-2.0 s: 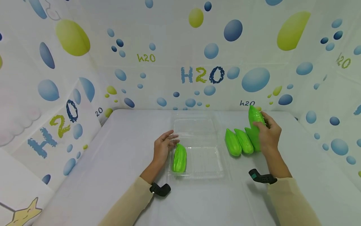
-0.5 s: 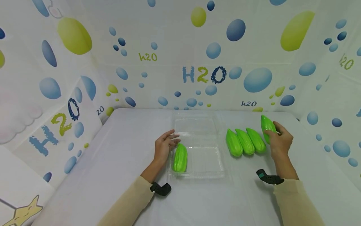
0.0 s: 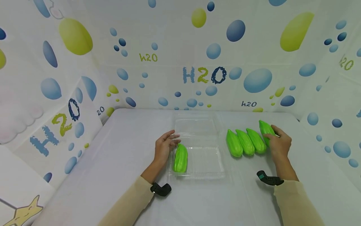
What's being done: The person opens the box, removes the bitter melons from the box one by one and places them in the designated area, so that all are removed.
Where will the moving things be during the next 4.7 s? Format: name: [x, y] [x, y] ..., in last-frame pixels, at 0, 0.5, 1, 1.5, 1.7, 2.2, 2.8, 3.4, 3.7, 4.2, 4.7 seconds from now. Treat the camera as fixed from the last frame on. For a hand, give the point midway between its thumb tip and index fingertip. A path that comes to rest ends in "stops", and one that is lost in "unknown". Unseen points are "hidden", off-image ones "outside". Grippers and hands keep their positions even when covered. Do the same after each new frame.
right hand: [265, 129] [265, 132] [265, 133] [268, 131] [270, 129] [251, 120] [223, 120] [199, 130] [187, 136] [178, 143] [173, 151]

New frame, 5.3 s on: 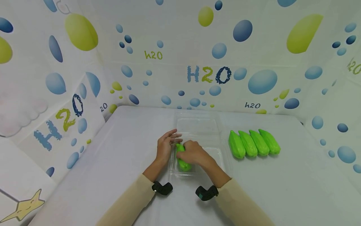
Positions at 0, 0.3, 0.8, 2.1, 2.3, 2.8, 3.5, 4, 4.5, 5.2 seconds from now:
green bitter melon: [183, 158] [185, 157] [186, 155] [189, 145] [189, 144] [193, 142] [201, 137] [209, 136] [220, 136] [235, 133]
right hand: [176, 156] [175, 155] [176, 151] [179, 143] [180, 142] [185, 140] [194, 134] [200, 130] [212, 127] [227, 124]

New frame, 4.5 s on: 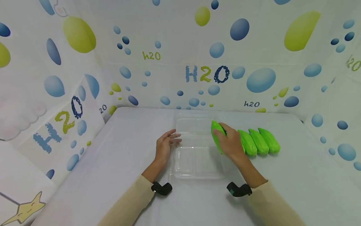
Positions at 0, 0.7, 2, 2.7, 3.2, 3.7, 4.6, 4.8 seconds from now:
green bitter melon: [219, 135] [233, 132] [245, 127] [253, 125] [257, 124] [260, 124] [265, 126] [265, 126]
right hand: [211, 126] [226, 123] [238, 118] [247, 116] [251, 115] [254, 115] [260, 116] [260, 117]

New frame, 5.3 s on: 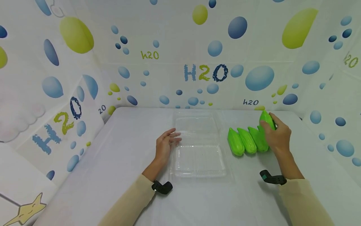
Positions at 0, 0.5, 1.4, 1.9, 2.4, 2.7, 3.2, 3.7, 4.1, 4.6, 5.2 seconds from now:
green bitter melon: [268, 124] [270, 124] [278, 124] [282, 126] [285, 127] [285, 130] [284, 133] [282, 133] [281, 134] [279, 135] [278, 136]
right hand: [263, 115] [265, 116] [274, 117] [277, 119] [279, 120] [281, 123] [283, 128] [281, 128] [279, 129] [278, 131] [281, 130]

